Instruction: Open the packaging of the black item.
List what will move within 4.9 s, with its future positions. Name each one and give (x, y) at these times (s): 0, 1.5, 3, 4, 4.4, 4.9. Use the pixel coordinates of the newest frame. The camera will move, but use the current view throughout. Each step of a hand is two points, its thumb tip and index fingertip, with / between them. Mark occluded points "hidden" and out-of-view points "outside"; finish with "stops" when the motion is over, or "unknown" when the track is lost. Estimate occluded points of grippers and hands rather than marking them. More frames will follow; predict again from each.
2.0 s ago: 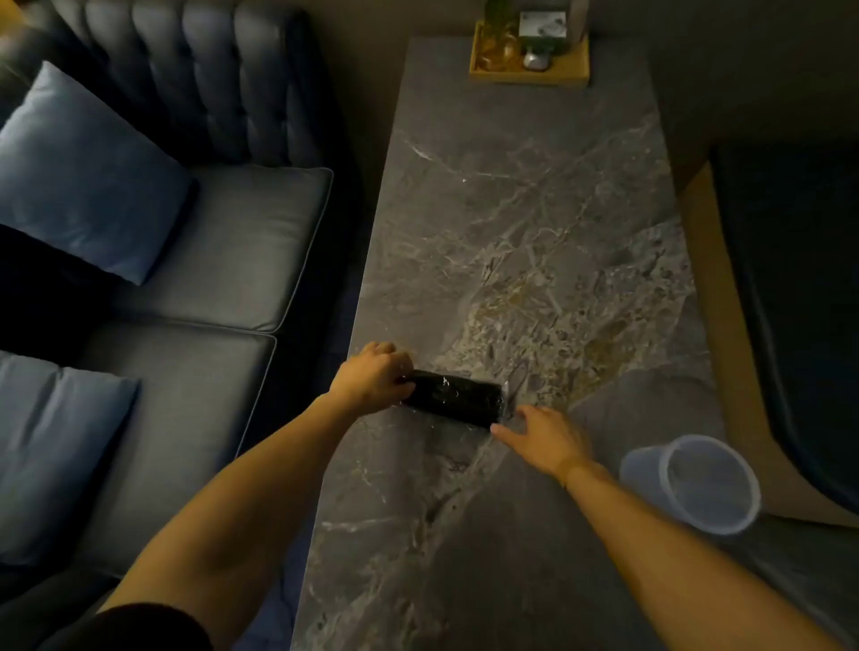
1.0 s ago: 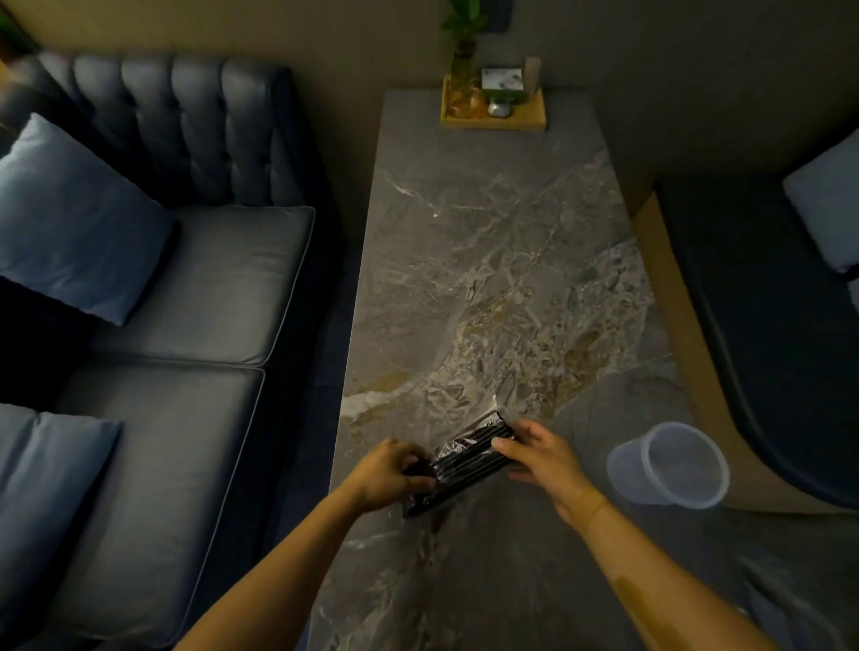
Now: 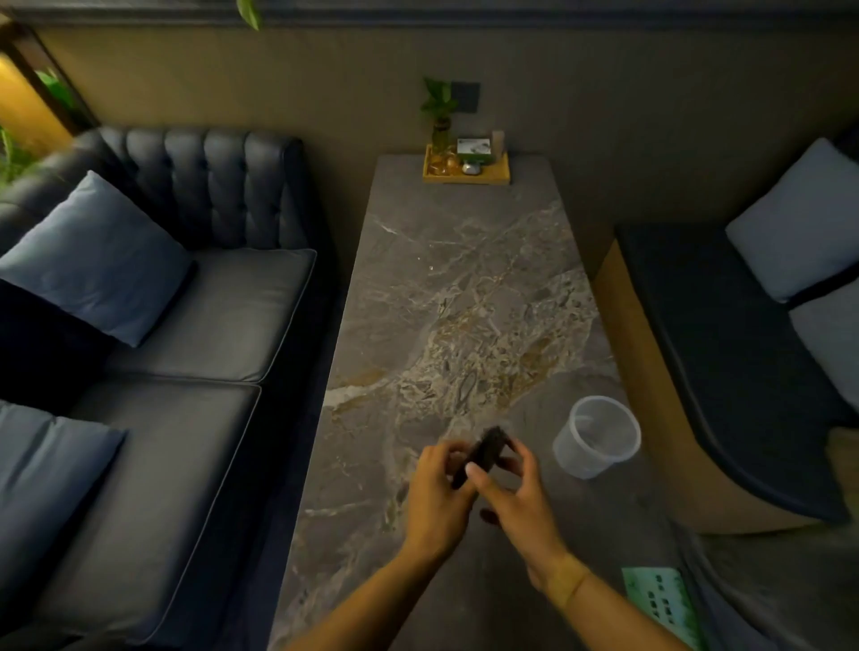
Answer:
bundle of black straws: (481, 459) (545, 591) (471, 566) (463, 544) stops
clear plastic packaging: (482, 456) (542, 579) (476, 559) (470, 521) (483, 517) (485, 531)
left hand: (482, 470)/(475, 453) (479, 461)/(477, 460) (492, 482)/(478, 489) (447, 460)/(456, 482) (458, 459)/(462, 478) (515, 467)/(495, 438)
right hand: (466, 470)/(499, 438) (513, 558)/(497, 494) (480, 467)/(492, 466) (541, 465)/(529, 448) (504, 438)/(500, 440) (502, 455)/(502, 453)

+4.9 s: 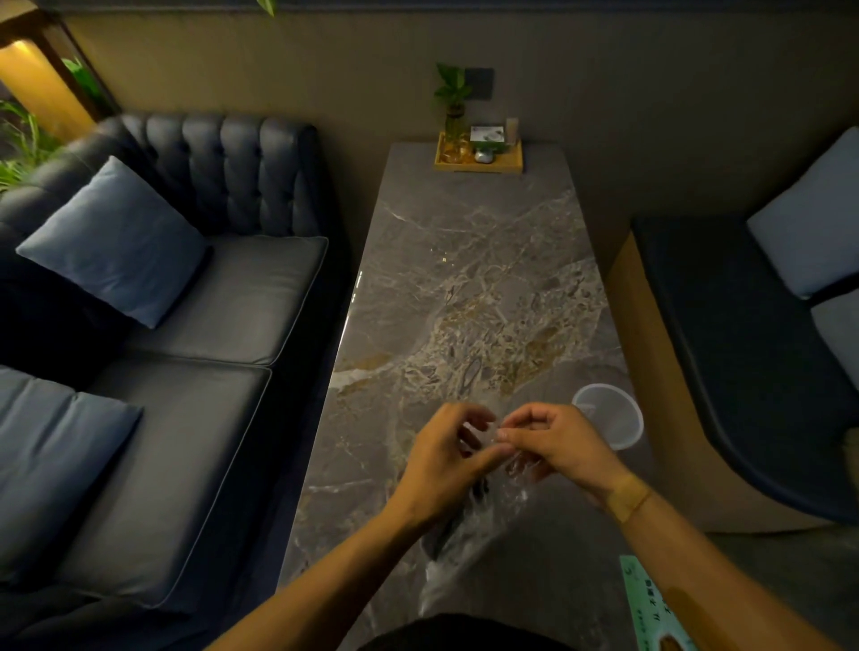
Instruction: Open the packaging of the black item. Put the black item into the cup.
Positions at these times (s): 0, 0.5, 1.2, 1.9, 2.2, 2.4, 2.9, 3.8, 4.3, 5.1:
bundle of black straws: (456, 513) (465, 482) (494, 473) (499, 456) (490, 471) (474, 479) (477, 455) (490, 385) (509, 381) (535, 381)
clear plastic packaging: (478, 507) (468, 493) (472, 489) (496, 481) (474, 497) (461, 488) (475, 468) (528, 395) (542, 382) (564, 360)
left hand: (509, 446)/(492, 418) (472, 433)/(477, 426) (469, 438)/(470, 436) (505, 478)/(501, 475) (408, 481)/(412, 465) (396, 514)/(403, 471) (399, 475)/(403, 455) (420, 348)/(422, 342) (448, 315)/(450, 313) (521, 265)/(525, 271)
right hand: (497, 435)/(498, 433) (506, 427)/(509, 436) (486, 402)/(511, 436) (505, 423)/(509, 437) (492, 433)/(492, 442) (483, 440)/(483, 444) (560, 408)/(559, 408) (658, 382)/(653, 384) (655, 389)/(650, 393) (666, 400)/(666, 403)

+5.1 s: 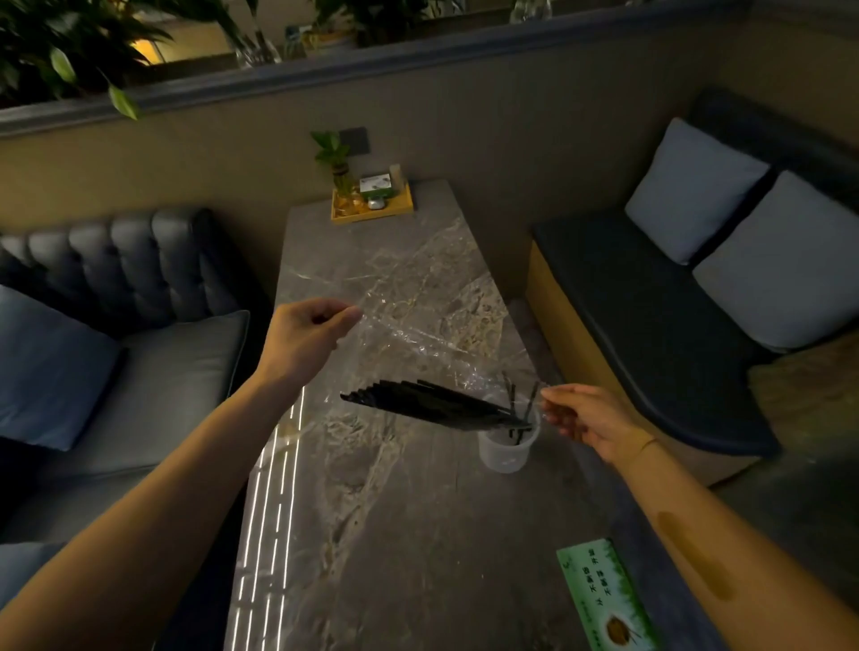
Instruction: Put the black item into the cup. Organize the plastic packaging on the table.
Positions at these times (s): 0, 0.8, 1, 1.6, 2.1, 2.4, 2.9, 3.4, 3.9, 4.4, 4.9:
bundle of black straws: (434, 405) (488, 406) (495, 409) (496, 421) stops
clear plastic packaging: (432, 383) (455, 337) (467, 332) (466, 332) (422, 342) (361, 352) (302, 453) (317, 588) (329, 599) (335, 581) (335, 581)
left hand: (360, 308)/(362, 313) (441, 247)/(437, 253) (466, 236)/(462, 243) (474, 224)/(472, 231) (363, 234)/(364, 245) (264, 279)/(268, 289) (195, 472)/(200, 477) (218, 591)/(221, 596) (232, 598)/(227, 589) (300, 548)/(303, 534) (422, 520)/(417, 502)
right hand: (541, 393)/(541, 395) (548, 404)/(547, 407) (550, 407)/(547, 410) (548, 410)/(544, 414) (534, 385)/(534, 383) (488, 371)/(487, 360) (394, 392)/(398, 382) (397, 507)/(398, 504) (417, 537)/(417, 522) (455, 531)/(463, 522) (571, 520)/(576, 512)

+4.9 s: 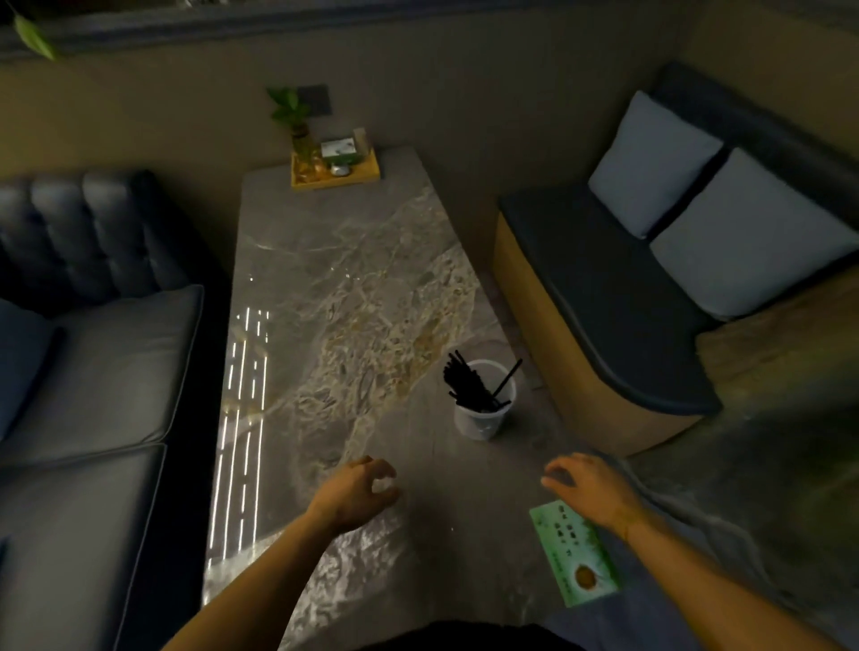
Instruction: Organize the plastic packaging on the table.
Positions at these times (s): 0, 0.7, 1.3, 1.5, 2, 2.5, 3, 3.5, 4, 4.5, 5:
clear plastic packaging: (336, 570) (336, 570) (336, 570) (336, 570) (336, 570) (336, 570) (336, 570) (336, 570) (336, 570) (336, 570) (309, 575)
left hand: (402, 489)/(396, 473) (462, 436)/(432, 379) (510, 379)/(467, 336) (506, 363)/(480, 336) (493, 361)/(486, 346) (461, 366)/(448, 340) (487, 382)/(473, 347) (449, 454)/(418, 427) (396, 564)/(385, 555) (283, 621)/(274, 611) (245, 582)/(244, 545)
right hand: (546, 480)/(549, 472) (511, 431)/(520, 365) (470, 400)/(463, 359) (467, 390)/(459, 371) (470, 395)/(465, 364) (460, 398)/(462, 373) (464, 397)/(458, 367) (502, 436)/(518, 362) (537, 511)/(533, 495) (454, 548)/(462, 525) (386, 588)/(424, 595)

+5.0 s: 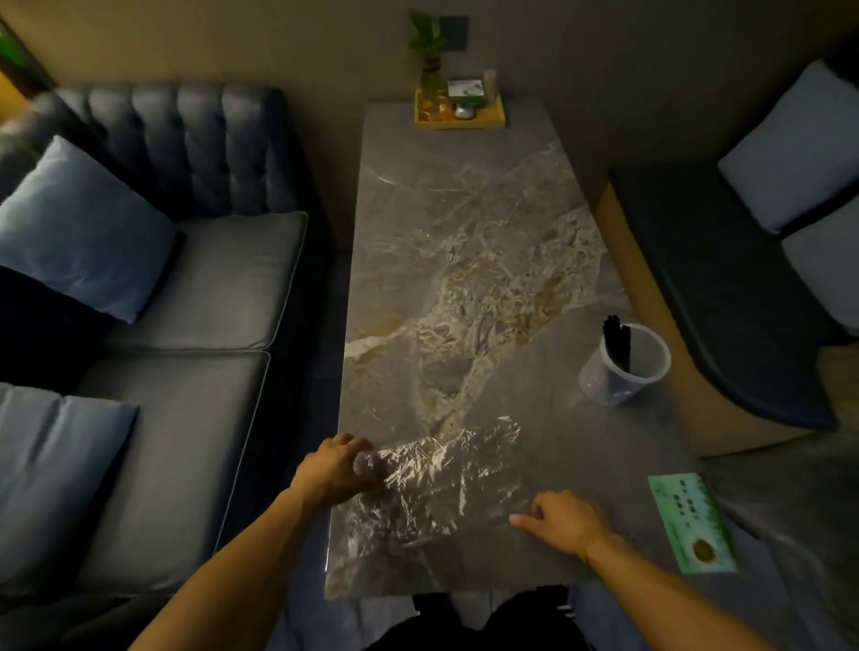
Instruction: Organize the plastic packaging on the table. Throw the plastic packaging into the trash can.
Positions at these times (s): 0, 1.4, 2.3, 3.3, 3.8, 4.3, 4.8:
clear plastic packaging: (436, 486) (478, 465) outside outside outside outside hidden
left hand: (381, 478)/(373, 448) (435, 456)/(439, 447) outside outside outside outside outside
right hand: (510, 514)/(541, 528) (543, 453)/(544, 444) outside outside outside outside unknown

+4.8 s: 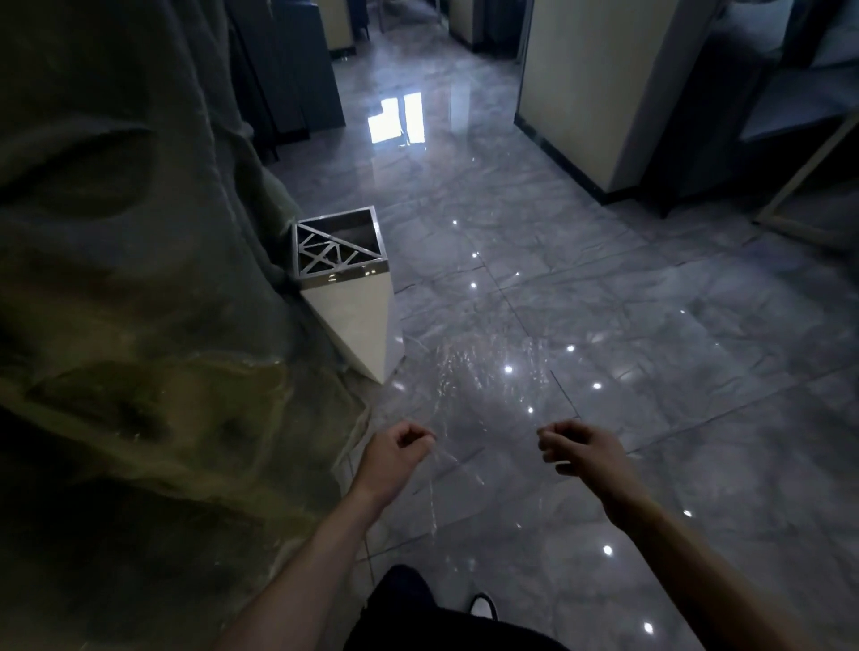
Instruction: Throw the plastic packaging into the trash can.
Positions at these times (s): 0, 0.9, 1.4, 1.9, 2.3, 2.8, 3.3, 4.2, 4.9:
clear plastic packaging: (489, 432) (452, 248) (479, 190) (478, 154) (436, 136) (374, 150) (361, 169) (371, 180) (372, 196)
left hand: (432, 436)/(437, 437) (412, 256)/(415, 253) (446, 200)/(448, 199) (449, 165)/(451, 168) (413, 153)/(415, 154) (360, 171)/(361, 170) (361, 191)/(362, 193) (381, 206)/(381, 203) (377, 215)/(362, 220)
right hand: (545, 430)/(538, 430) (490, 247)/(485, 247) (513, 184)/(509, 183) (508, 148)/(506, 150) (461, 129)/(463, 132) (394, 136)/(394, 138) (358, 146)/(358, 148) (349, 156)/(343, 160) (351, 176)/(352, 181)

